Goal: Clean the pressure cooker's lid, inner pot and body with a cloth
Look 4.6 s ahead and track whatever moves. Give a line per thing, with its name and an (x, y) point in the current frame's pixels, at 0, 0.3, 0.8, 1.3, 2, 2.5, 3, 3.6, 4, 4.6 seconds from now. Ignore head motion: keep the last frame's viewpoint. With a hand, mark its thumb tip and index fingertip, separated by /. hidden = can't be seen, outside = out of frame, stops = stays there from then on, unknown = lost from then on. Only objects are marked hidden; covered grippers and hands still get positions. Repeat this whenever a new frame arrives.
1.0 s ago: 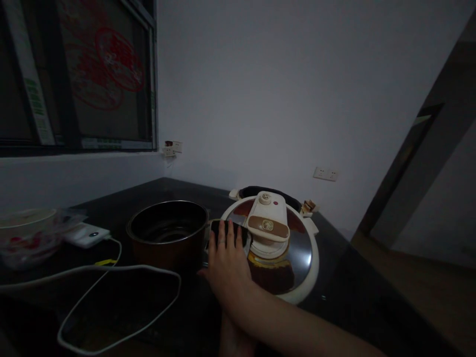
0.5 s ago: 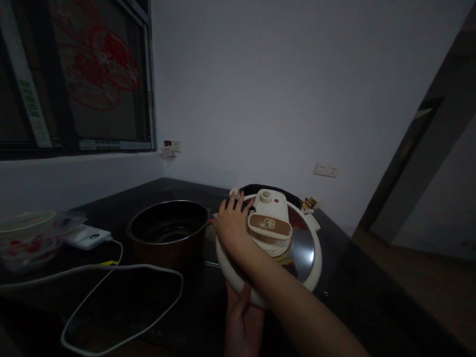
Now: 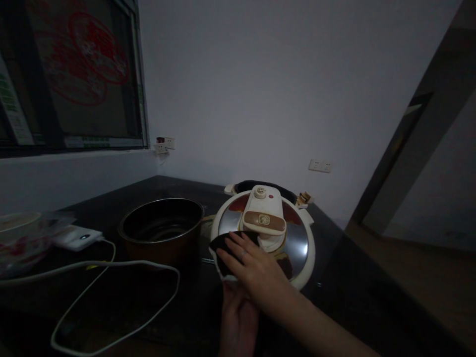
round steel pressure cooker lid with cream rim and handle: (263, 244) (262, 244) (262, 244) (261, 241) (260, 244) (260, 245) (260, 245) (261, 245) (261, 245) (266, 254)
black and white cleaning cloth: (231, 248) (280, 257) (269, 254) (240, 231) (323, 233) (272, 214) (236, 228) (261, 185) (243, 187) (250, 202)
right hand: (229, 269)/(218, 251) (293, 275)/(270, 260) (271, 271)/(251, 251) (233, 246)/(226, 225) (321, 235)/(315, 217) (270, 219)/(262, 209) (231, 229)/(224, 226) (256, 182)/(257, 182) (239, 189)/(241, 187) (239, 213)/(235, 210)

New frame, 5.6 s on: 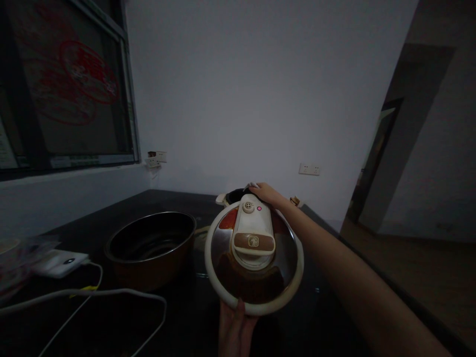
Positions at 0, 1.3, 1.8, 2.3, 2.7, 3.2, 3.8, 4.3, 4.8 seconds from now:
black and white cleaning cloth: (251, 188) (250, 191) (261, 206) (268, 214) (247, 218) (246, 206) (234, 219) (264, 202) (242, 214)
left hand: (237, 295)/(226, 278) (251, 300)/(229, 279) stops
right hand: (246, 190)/(249, 189) (245, 193)/(247, 194) (260, 213)/(248, 199) (280, 223)/(261, 210) (265, 230)/(242, 228) (229, 216)/(226, 219) (245, 225)/(228, 223) (271, 208)/(261, 199) (244, 213)/(233, 210)

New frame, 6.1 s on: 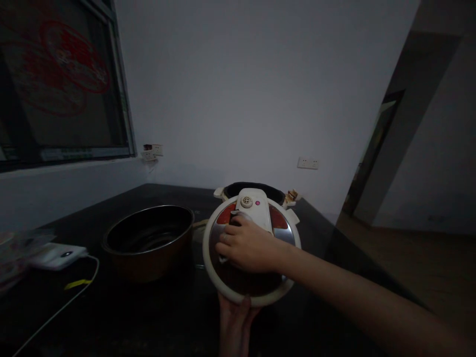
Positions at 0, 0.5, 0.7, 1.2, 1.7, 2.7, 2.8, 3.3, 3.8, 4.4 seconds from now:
round steel pressure cooker lid with cream rim and handle: (252, 250) (252, 249) (251, 248) (251, 249) (254, 251) (397, 323) (392, 332) (370, 333) (371, 320) (352, 297)
black and white cleaning cloth: (231, 230) (250, 238) (270, 239) (273, 196) (267, 196) (461, 342) outside outside outside outside
left hand: (245, 289)/(224, 271) (244, 289)/(223, 270) (243, 290)/(221, 271) (242, 290)/(221, 272) (247, 292)/(222, 274) (317, 303)/(323, 312) (312, 294)/(322, 299) (300, 278)/(303, 238) (312, 252)/(319, 254) (309, 244)/(310, 244)
right hand: (223, 254)/(224, 253) (263, 261)/(250, 261) (284, 254)/(269, 247) (254, 181)/(258, 185) (243, 189)/(254, 192) outside/(434, 286) outside/(447, 317) outside unknown

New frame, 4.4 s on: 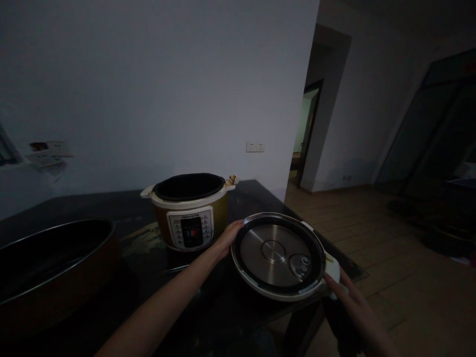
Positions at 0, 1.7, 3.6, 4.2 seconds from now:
round steel pressure cooker lid with cream rim and handle: (278, 256) (269, 231) (270, 224) (270, 224)
black and white cleaning cloth: (338, 317) (307, 279) (271, 236) (187, 227)
right hand: (325, 269)/(324, 260) (298, 254)/(303, 244) unknown

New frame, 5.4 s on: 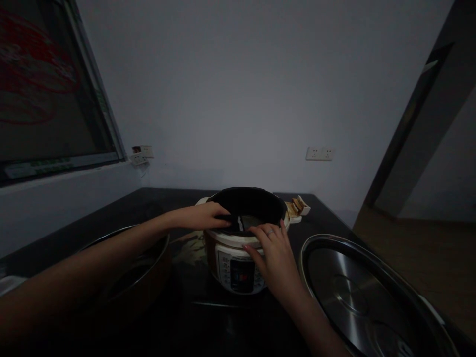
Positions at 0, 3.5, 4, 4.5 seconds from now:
black and white cleaning cloth: (231, 223) hidden (226, 254) (215, 211)
right hand: (247, 245)/(247, 233) (254, 272)/(248, 254) (258, 269)/(251, 248) (260, 267)/(252, 254)

